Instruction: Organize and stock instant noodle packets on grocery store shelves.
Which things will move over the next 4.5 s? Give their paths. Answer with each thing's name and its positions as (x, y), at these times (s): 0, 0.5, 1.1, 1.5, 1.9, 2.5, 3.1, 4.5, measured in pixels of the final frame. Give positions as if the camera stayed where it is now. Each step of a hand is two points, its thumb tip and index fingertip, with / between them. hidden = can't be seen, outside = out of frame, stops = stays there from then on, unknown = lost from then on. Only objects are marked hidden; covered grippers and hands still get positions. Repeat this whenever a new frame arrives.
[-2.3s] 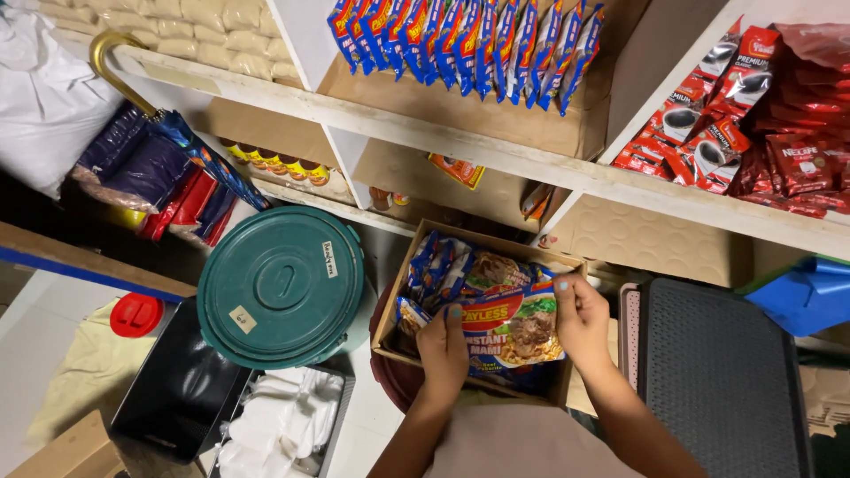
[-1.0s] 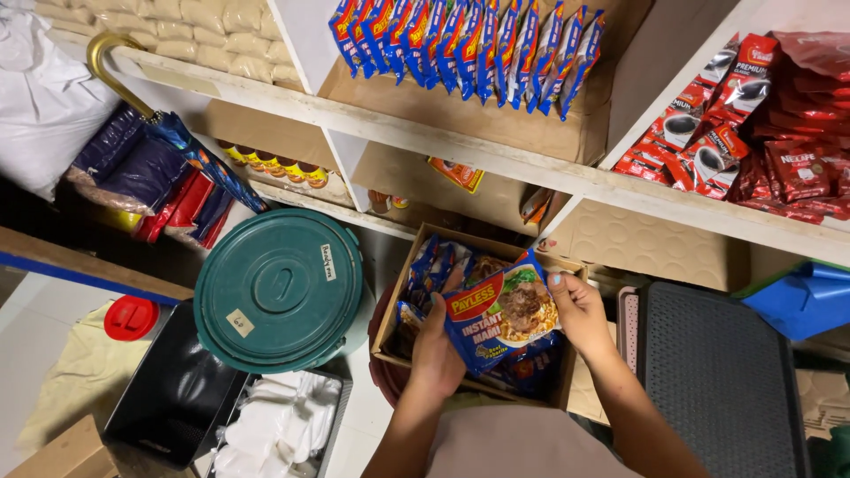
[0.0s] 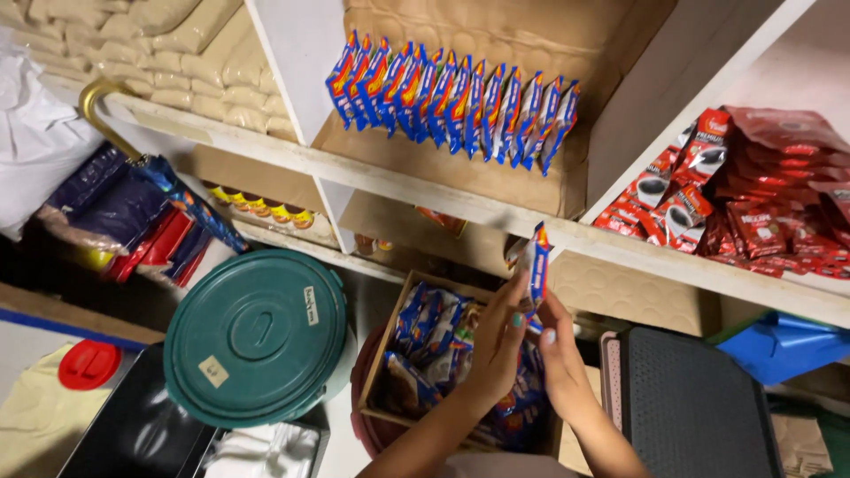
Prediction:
blue Payless instant noodle packet: (537, 270) (586, 166) (588, 122) (586, 129) (587, 133) (580, 130) (586, 128) (575, 133)
left hand: (517, 313)/(523, 274) (564, 184)/(572, 158) (568, 142)/(575, 129) (570, 154)/(573, 137) (567, 155)/(571, 150) (561, 158)/(566, 151) (554, 172)/(553, 152) (544, 165)/(540, 162)
right hand: (545, 333)/(542, 292) (612, 190)/(587, 166) (591, 141)/(573, 128) (589, 149)/(567, 135) (589, 145)/(571, 148) (597, 136)/(563, 137) (570, 148)/(593, 112) (571, 132)/(580, 116)

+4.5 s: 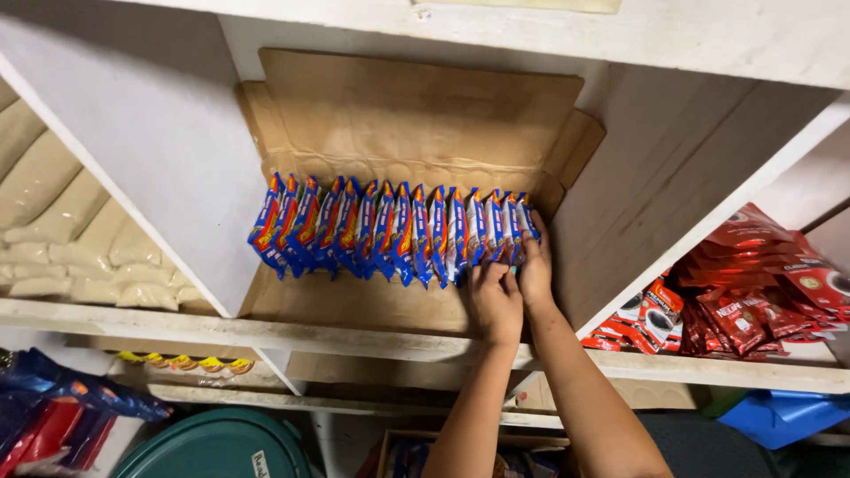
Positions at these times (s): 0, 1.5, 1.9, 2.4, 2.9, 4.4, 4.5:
blue Payless instant noodle packet: hidden hidden (493, 468) (493, 468) outside outside outside
left hand: (511, 273)/(506, 271) (477, 279)/(427, 263) (397, 409)/(342, 390) outside outside outside outside
right hand: (528, 233)/(531, 212) (525, 245)/(534, 231) (497, 318)/(501, 310) outside/(506, 475) outside outside outside

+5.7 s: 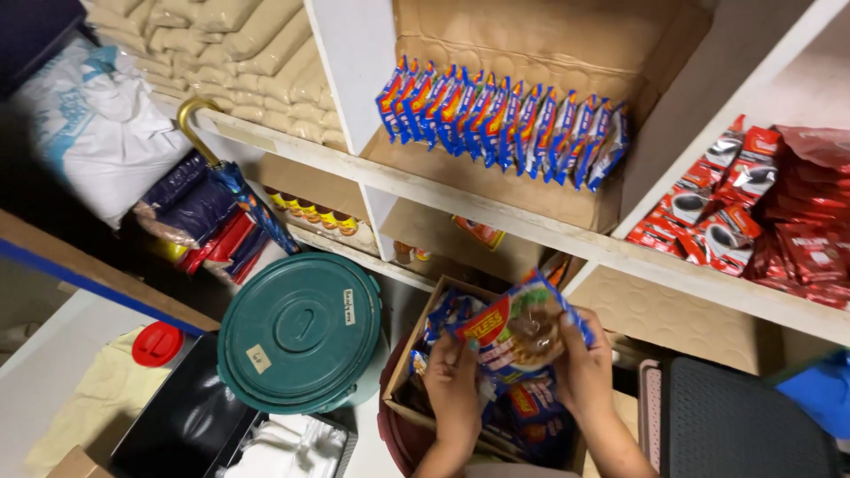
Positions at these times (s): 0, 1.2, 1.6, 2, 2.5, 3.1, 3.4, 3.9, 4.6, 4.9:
blue Payless instant noodle packet: (521, 329) (468, 346) (473, 347) (480, 348) (493, 334) (502, 331) (490, 343) (474, 349) (477, 352) (473, 357)
left hand: (476, 348)/(467, 334) (416, 315)/(422, 317) (431, 324)/(435, 314) (414, 318)/(420, 318) (446, 348)/(445, 349) (446, 360)/(429, 349) (463, 350)/(446, 306) (455, 369)/(447, 342) (428, 340)/(431, 329) (425, 340)/(428, 333)
right hand: (573, 319)/(563, 312) (523, 309)/(513, 325) (525, 315)/(518, 322) (537, 314)/(528, 322) (551, 301)/(534, 312) (564, 299)/(548, 310) (550, 324)/(541, 320) (506, 356)/(506, 326) (520, 315)/(513, 314) (514, 315)/(510, 311)

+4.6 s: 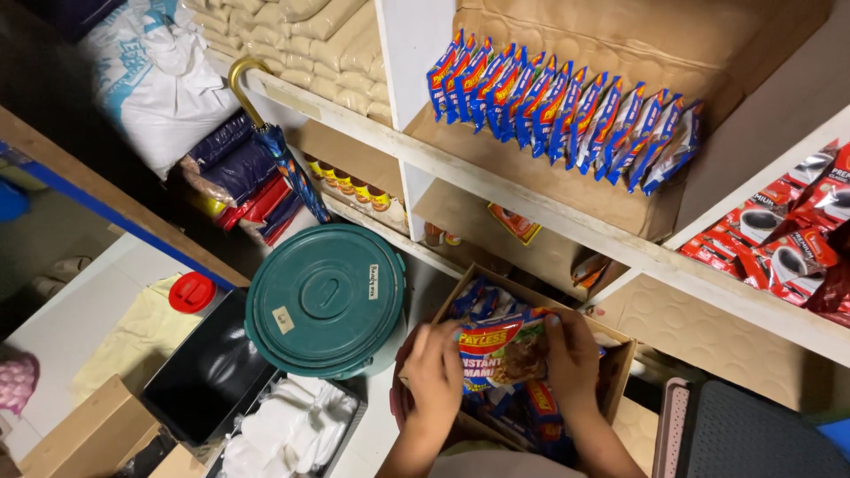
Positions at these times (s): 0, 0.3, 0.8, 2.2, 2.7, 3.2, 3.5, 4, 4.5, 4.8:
blue Payless instant noodle packet: (502, 351) (497, 354) (501, 359) (544, 343) (521, 355) (510, 353) (508, 347) (510, 329) (488, 302) (485, 280)
left hand: (454, 332)/(459, 322) (451, 332)/(454, 324) (441, 324)/(453, 318) (486, 373)/(485, 365) (466, 322)/(482, 320) (457, 325)/(464, 320) (455, 327)/(465, 318) (480, 336)/(477, 310) (457, 318)/(464, 306) (465, 306)/(464, 283)
right hand: (551, 318)/(544, 316) (544, 318)/(541, 312) (551, 312)/(539, 310) (597, 307)/(578, 299) (570, 313)/(558, 315) (560, 321)/(557, 320) (561, 316)/(558, 314) (559, 293)/(553, 298) (511, 338)/(533, 304) (488, 324)/(504, 281)

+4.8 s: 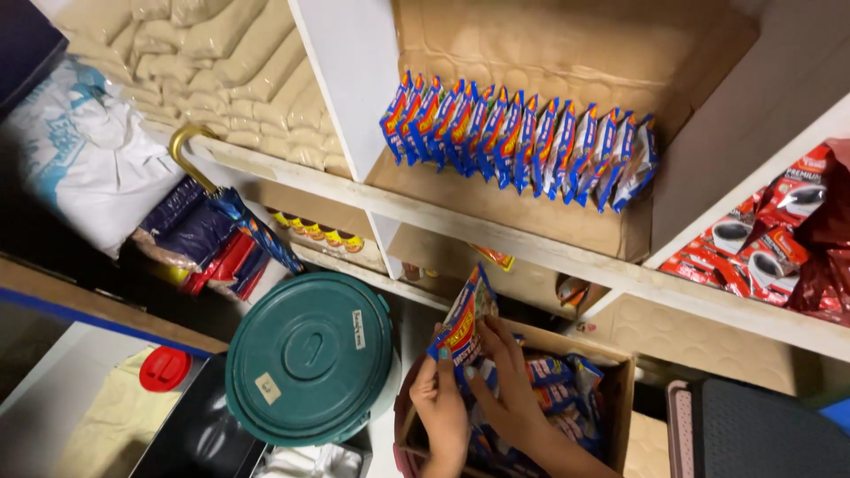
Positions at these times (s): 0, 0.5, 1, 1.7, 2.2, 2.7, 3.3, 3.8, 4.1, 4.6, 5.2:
blue Payless instant noodle packet: (465, 323) (464, 232) (434, 114) (407, 68) (400, 70) (398, 82) (403, 82) (396, 76) (397, 75) (406, 82) (397, 79)
left hand: (448, 354)/(443, 328) (438, 276)/(438, 246) (420, 160)/(408, 123) (389, 106)/(379, 75) (401, 143)/(380, 122) (404, 157)/(384, 133) (390, 157)/(374, 138) stops
right hand: (475, 371)/(484, 323) (464, 292)/(470, 237) (447, 156)/(444, 133) (387, 92)/(408, 67) (376, 94)/(403, 62) (382, 96)/(396, 68) (380, 118)/(405, 74) (381, 123)/(400, 62) (388, 123)/(399, 62) (383, 122)/(407, 61) (377, 124)/(400, 59)

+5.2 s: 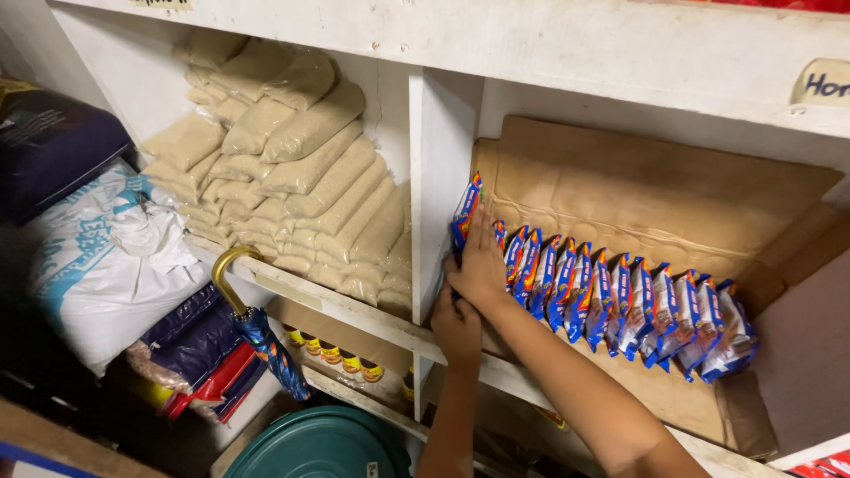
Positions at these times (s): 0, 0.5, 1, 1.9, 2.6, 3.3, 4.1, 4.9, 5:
left hand: (459, 300)/(448, 274) (465, 313)/(454, 285) outside outside outside outside outside outside outside
right hand: (450, 259)/(485, 207) (509, 311)/(547, 258) outside outside outside outside outside outside outside

